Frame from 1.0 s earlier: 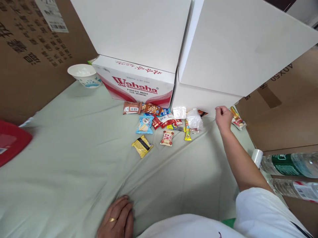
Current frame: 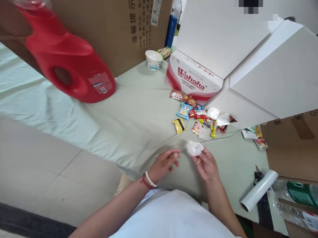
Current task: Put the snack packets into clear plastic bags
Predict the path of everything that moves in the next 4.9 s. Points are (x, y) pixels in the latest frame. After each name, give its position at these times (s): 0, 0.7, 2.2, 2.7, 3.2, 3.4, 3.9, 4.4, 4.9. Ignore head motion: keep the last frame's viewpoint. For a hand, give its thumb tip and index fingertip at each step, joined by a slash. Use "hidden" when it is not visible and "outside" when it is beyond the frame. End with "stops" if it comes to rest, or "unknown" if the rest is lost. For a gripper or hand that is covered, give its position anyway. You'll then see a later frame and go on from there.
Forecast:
clear plastic wrap sheet: (194, 148) (178, 153) (192, 159) (193, 164) (188, 158) (185, 151) (186, 148) (191, 150) (193, 154)
left hand: (178, 155)/(180, 156) (177, 153)/(175, 152) (185, 148)/(181, 148) (186, 157)/(182, 159) (187, 158)/(185, 160) (184, 157)/(183, 159) (177, 146)/(173, 143) (186, 143)/(181, 144) (184, 159)/(180, 157)
right hand: (200, 151)/(199, 147) (183, 153)/(182, 154) (206, 159)/(205, 160) (209, 162)/(206, 161) (196, 158)/(192, 158) (199, 156)/(194, 158) (197, 157)/(192, 158) (199, 163)/(195, 164) (203, 147)/(201, 147)

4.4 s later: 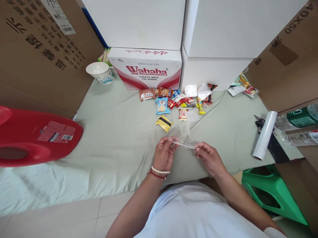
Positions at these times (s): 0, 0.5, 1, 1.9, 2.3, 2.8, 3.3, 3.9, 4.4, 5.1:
clear plastic wrap sheet: (185, 139) (189, 142) (182, 147) (182, 147) (166, 147) (176, 139) (169, 151) (179, 152) (184, 153) (184, 157)
left hand: (174, 139)/(171, 141) (180, 154)/(175, 154) (162, 146)/(157, 145) unknown
right hand: (195, 149)/(194, 150) (191, 133)/(192, 131) (196, 149)/(199, 142) (200, 140)/(200, 147) (196, 141)/(194, 146) (185, 139)/(185, 131) (194, 164)/(187, 161) (193, 144)/(198, 133) (206, 132)/(199, 134) (193, 129)/(193, 129)

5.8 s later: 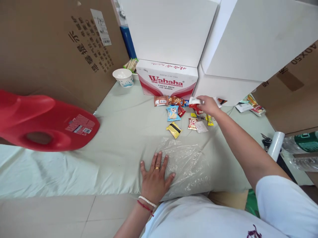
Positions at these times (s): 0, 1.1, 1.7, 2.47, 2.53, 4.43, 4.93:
clear plastic wrap sheet: (186, 165) (182, 161) (182, 153) (193, 152) (192, 151) (255, 108) (252, 105)
red and white snack packet: (195, 102) (183, 156) (183, 156) (182, 149) (182, 149) (255, 109) (252, 105)
left hand: (171, 172)/(168, 157) (162, 180)/(164, 169) (164, 149)/(155, 136) (178, 157)/(183, 154) (181, 157)/(186, 154) unknown
right hand: (196, 106)/(194, 101) (203, 163)/(202, 167) (181, 141)/(178, 135) (183, 169)/(175, 167) (187, 163)/(180, 160) (254, 106)/(260, 105) (248, 100)/(251, 101)

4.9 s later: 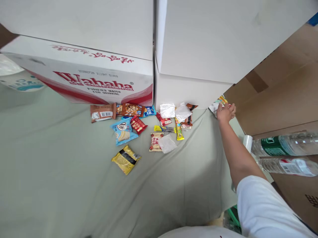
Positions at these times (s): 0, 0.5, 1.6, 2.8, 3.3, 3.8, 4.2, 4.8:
clear plastic wrap sheet: (225, 109) (227, 115) stops
red and white snack packet: (225, 109) (226, 115) stops
clear plastic wrap sheet: (183, 112) (184, 111) (131, 234) (121, 225) outside outside outside (151, 221)
right hand: (221, 103)/(223, 104) (189, 109)/(188, 109) (147, 217)/(147, 213) (151, 218)/(161, 208) outside/(140, 223) outside/(162, 214) (149, 222)/(155, 219) (164, 191)/(168, 189)

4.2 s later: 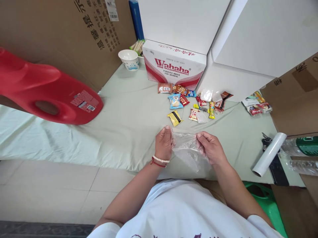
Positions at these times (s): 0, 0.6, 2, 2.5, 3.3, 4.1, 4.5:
clear plastic wrap sheet: (187, 147) (193, 141) (177, 146) (176, 143) (179, 150) (179, 153) (178, 154)
small folded plastic wrap: (202, 117) (202, 117) (202, 117) (202, 117) (202, 117) (205, 116) (209, 120)
left hand: (167, 124)/(169, 135) (186, 151)/(189, 149) (153, 148)/(149, 150) (162, 149)/(166, 147) (169, 158)/(175, 144) (158, 170)/(161, 139) (157, 168)/(162, 139)
right hand: (197, 133)/(196, 140) (204, 127)/(203, 133) (207, 141)/(209, 145) (204, 144)/(207, 147) (207, 134)/(204, 134) (206, 120)/(202, 118) (169, 101)/(176, 98)

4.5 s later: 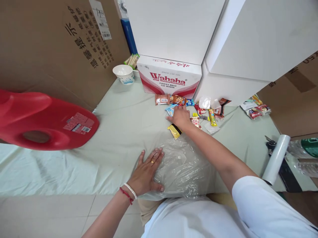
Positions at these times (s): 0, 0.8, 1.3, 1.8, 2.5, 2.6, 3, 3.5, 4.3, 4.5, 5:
clear plastic wrap sheet: (183, 169) (182, 165) (181, 160) (177, 153) (186, 153) (186, 153) (178, 156) (176, 155) (176, 154) (170, 159) (177, 162)
light blue snack packet: (170, 110) (179, 160) (179, 160) (179, 160) (179, 160) (179, 160) (179, 160) (177, 158) (176, 159) (174, 160) (178, 157)
cream and red snack packet: (196, 122) (196, 122) (196, 122) (196, 122) (198, 123) (198, 123) (177, 137) (177, 162) (177, 160) (174, 161) (175, 165)
left hand: (163, 187)/(164, 154) (155, 188)/(167, 176) (162, 194)/(166, 174) (157, 156)/(154, 158) (171, 154)/(171, 143) (169, 151)/(169, 149) (170, 174)/(175, 178) (166, 151)/(169, 150) (162, 150)/(158, 151) (162, 150)/(158, 154) (153, 161)/(151, 163)
right hand: (169, 113)/(175, 109) (200, 201)/(192, 184) (197, 158)/(198, 162) (195, 142)/(198, 143) (202, 122)/(202, 118) (202, 121)/(202, 118) (183, 136)/(183, 134) (184, 161)/(180, 155) (173, 144)/(171, 144) (174, 153)/(172, 152) (176, 168)/(168, 166)

